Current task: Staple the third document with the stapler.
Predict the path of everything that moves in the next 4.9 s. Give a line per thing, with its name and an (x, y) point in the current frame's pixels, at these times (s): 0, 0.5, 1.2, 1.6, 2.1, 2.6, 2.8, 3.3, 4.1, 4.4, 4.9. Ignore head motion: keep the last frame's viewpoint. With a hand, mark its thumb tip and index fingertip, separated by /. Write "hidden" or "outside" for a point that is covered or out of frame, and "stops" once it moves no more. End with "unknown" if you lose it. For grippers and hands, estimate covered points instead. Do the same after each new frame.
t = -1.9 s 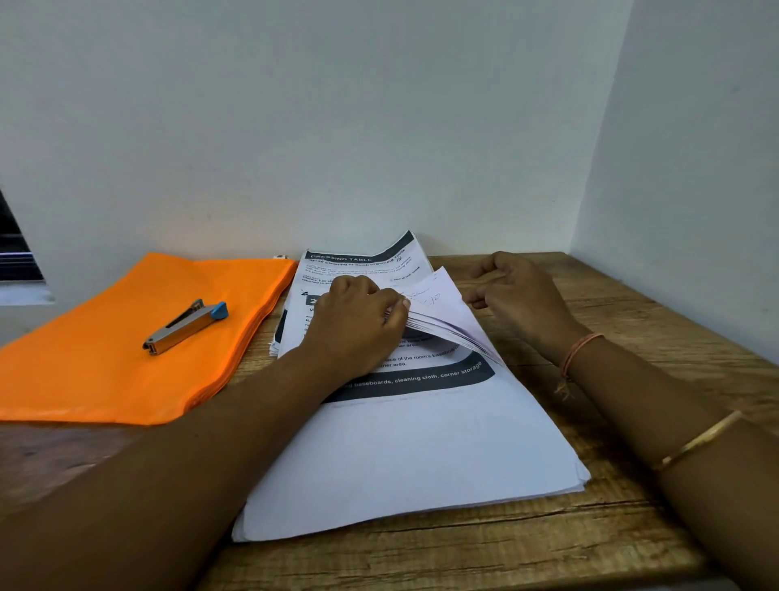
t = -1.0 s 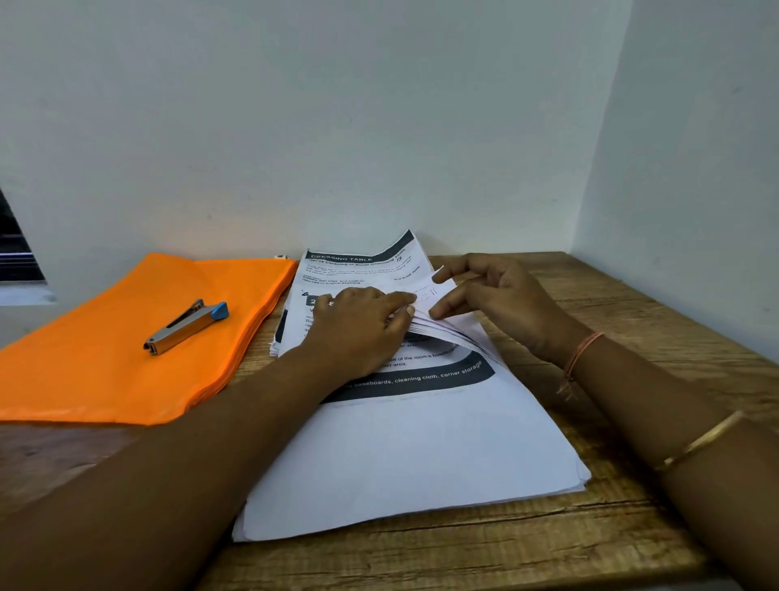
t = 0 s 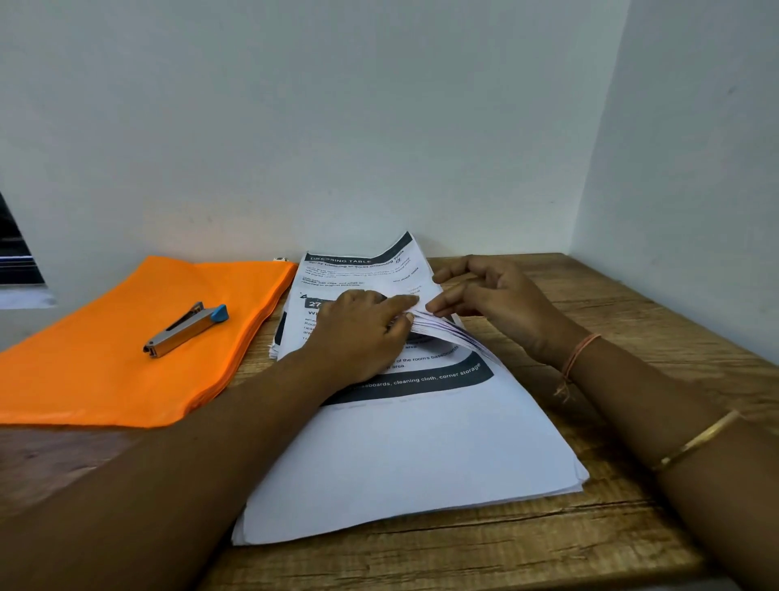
printed document headed 2748: (399, 394) (398, 393) (399, 383) (416, 345) (453, 250) (443, 217) (441, 220) (388, 206) (371, 216) stops
left hand: (407, 306)/(416, 278) (411, 303)/(403, 294) (421, 298)/(382, 237) (378, 293)/(331, 237) (388, 240)/(383, 233) (405, 256)/(395, 244) (400, 259)/(395, 252) (355, 247)/(348, 241) (340, 250)/(332, 246) (348, 257)/(342, 252) (366, 265)/(367, 258)
right hand: (447, 299)/(436, 284) (415, 316)/(418, 271) (445, 330)/(425, 285) (477, 308)/(459, 290) (521, 222)/(513, 207) (520, 217)/(509, 212) (518, 222)/(499, 220) (504, 256)/(495, 278) (509, 276)/(492, 274) (506, 261)/(495, 283) (437, 261)/(421, 285)

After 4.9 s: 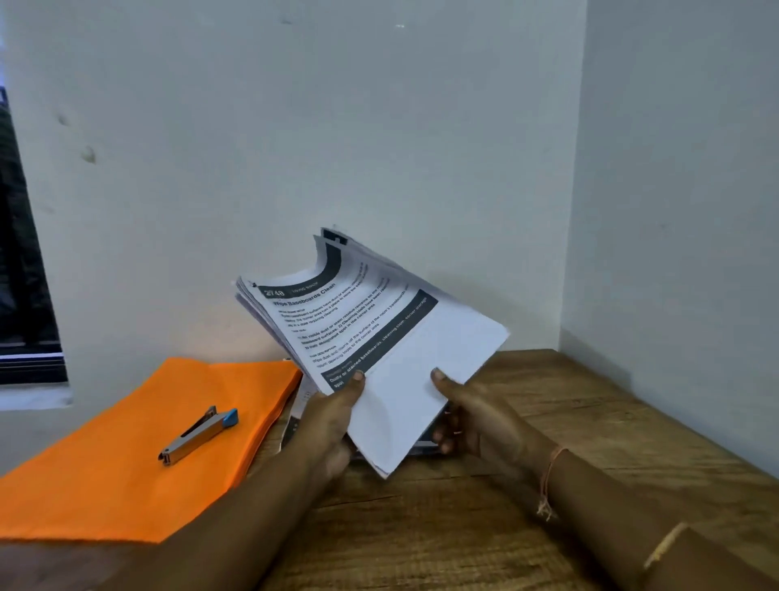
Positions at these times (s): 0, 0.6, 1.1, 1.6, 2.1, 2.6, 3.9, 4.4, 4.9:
printed document headed 2748: (371, 335) (400, 343) (446, 329) (444, 341) (443, 346) (439, 346) (453, 380) stops
left hand: (367, 373)/(368, 365) (325, 350)/(324, 340) (338, 372)/(324, 358) (338, 393)/(329, 373) (335, 406)/(325, 385) (335, 413)/(325, 387) (346, 411)/(344, 405) (356, 398)/(355, 394) (370, 381)/(376, 375)
right hand: (429, 372)/(416, 392) (462, 386)/(452, 375) (536, 336)/(532, 326) (532, 340)/(533, 321) (524, 354)/(525, 338) (523, 365)/(521, 349) (546, 395)/(535, 383) (499, 355)/(496, 351) (334, 385)/(356, 467)

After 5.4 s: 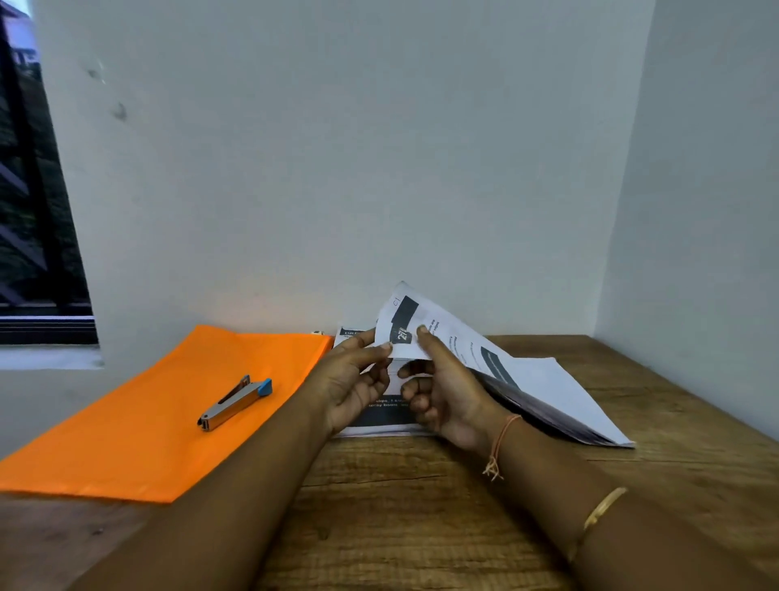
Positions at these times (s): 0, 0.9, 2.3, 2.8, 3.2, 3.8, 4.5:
printed document headed 2748: (484, 363) (516, 376) (522, 374) stops
silver stapler with blue tip: (235, 403) (235, 403) (304, 347) (378, 387) (379, 384) (386, 378) (386, 384)
left hand: (394, 348)/(396, 331) (390, 359)/(398, 349) (301, 353)/(283, 355) (382, 358)/(396, 377) (383, 362)/(393, 376) (401, 357)/(404, 371) (409, 352)/(407, 375)
right hand: (417, 326)/(400, 376) (419, 340)/(396, 374) (432, 350)/(414, 366) (433, 348)/(410, 365) (434, 350)/(410, 367) (426, 344)/(409, 382) (426, 344)/(410, 385)

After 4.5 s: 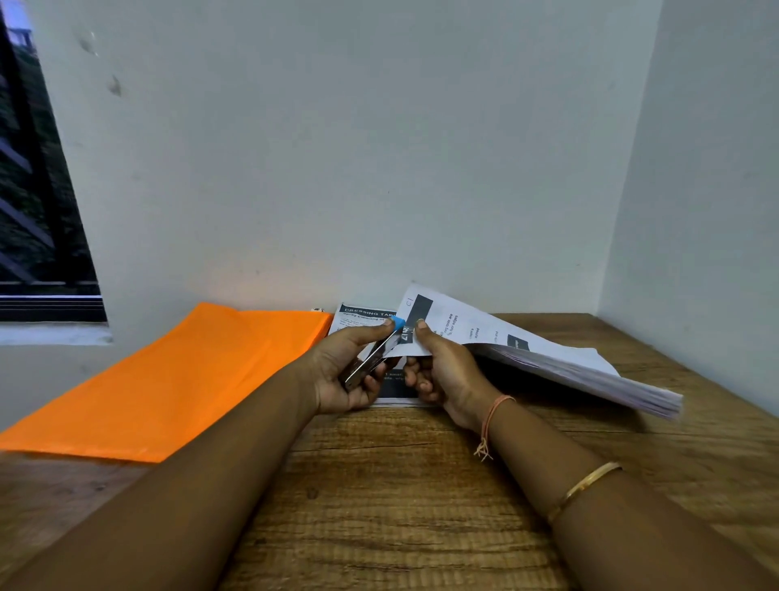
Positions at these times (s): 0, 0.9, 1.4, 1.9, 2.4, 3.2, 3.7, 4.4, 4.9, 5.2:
printed document headed 2748: (511, 345) (511, 349) (510, 348) (513, 350) (511, 350) (514, 364) (502, 353) (461, 380) (410, 339) (416, 345)
silver stapler with blue tip: (374, 355) (375, 357) (376, 359) (345, 326) (267, 356) (236, 373) stops
left hand: (401, 326)/(400, 348) (401, 330)/(396, 338) (402, 331)/(394, 342) (350, 302)/(356, 333) (257, 356)/(239, 356) (389, 328)/(371, 321) (367, 342)/(355, 326) (399, 359)/(419, 346) (341, 312)/(350, 309) (353, 349)/(335, 326)
right hand: (419, 318)/(402, 358) (418, 316)/(402, 366) (420, 317)/(402, 365) (423, 315)/(407, 360) (424, 314)/(408, 362) (381, 319)/(381, 377) (417, 399)/(430, 360) (424, 329)/(433, 352) (484, 338)/(484, 351) (485, 334)/(482, 350)

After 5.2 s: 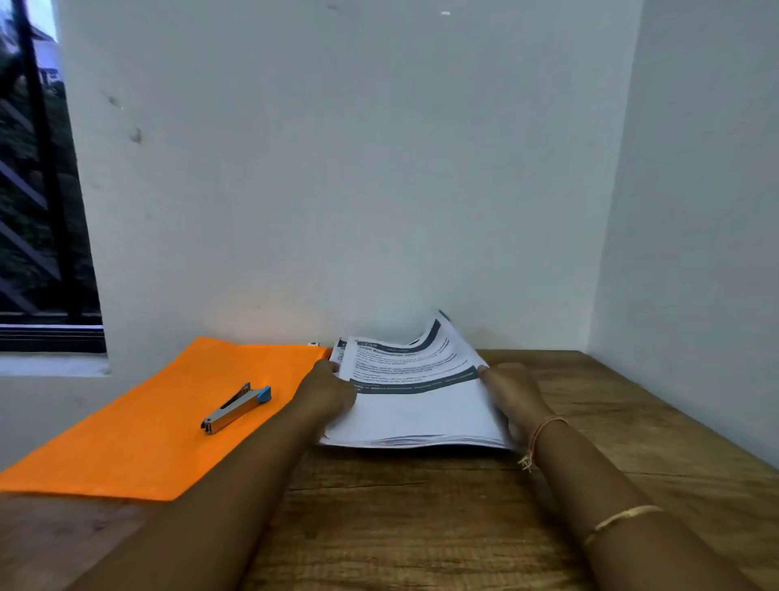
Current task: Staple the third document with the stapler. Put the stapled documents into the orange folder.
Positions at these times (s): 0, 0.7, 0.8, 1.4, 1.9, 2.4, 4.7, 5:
printed document headed 2748: (413, 381) (394, 383) (395, 384) (393, 384) (419, 380) stops
silver stapler with blue tip: (236, 408) (236, 408) (236, 408) (236, 408) (265, 391) (380, 353) (508, 401) (508, 401)
left hand: (351, 385)/(334, 362) (351, 397)/(342, 382) (364, 400)/(348, 381) (327, 382)/(330, 372) (252, 398)/(236, 395) (400, 364)/(392, 361) (251, 500)/(272, 413) (259, 494)/(267, 402)
right hand: (480, 372)/(477, 388) (429, 411)/(446, 400) (428, 412)/(449, 396) (432, 398)/(450, 381) (395, 398)/(400, 379) (369, 397)/(390, 324) (275, 469)/(286, 460) (291, 446)/(300, 435)

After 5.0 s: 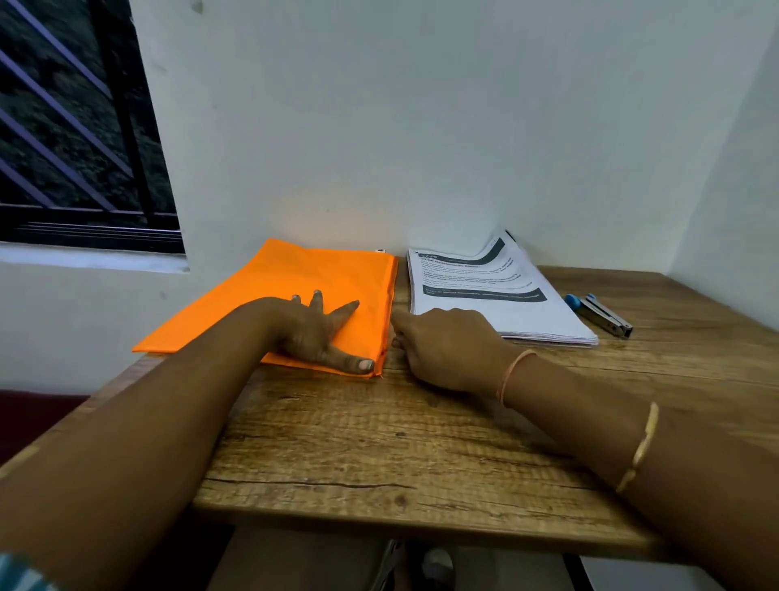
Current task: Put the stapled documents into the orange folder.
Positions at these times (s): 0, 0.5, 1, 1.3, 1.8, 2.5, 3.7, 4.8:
printed document headed 2748: (484, 289) (484, 289) (484, 289) (484, 289) (484, 289) (484, 289) (464, 298) (470, 300)
orange zip folder: (297, 297) (282, 301) (271, 326) (267, 333) (264, 336) (258, 336) (273, 328) (273, 328)
left hand: (369, 373)/(359, 298) (344, 381)/(340, 314) (337, 399)/(367, 306) (340, 398)/(366, 305) (338, 397)/(364, 304) (363, 392)/(367, 304) (437, 307)/(444, 289) (445, 297)/(479, 253)
right hand: (396, 334)/(401, 326) (385, 320)/(386, 315) (348, 365)/(369, 373) (371, 331)/(376, 333) (405, 263)/(407, 260) (409, 259)/(423, 243) (497, 309)/(510, 291) (513, 307)/(525, 289)

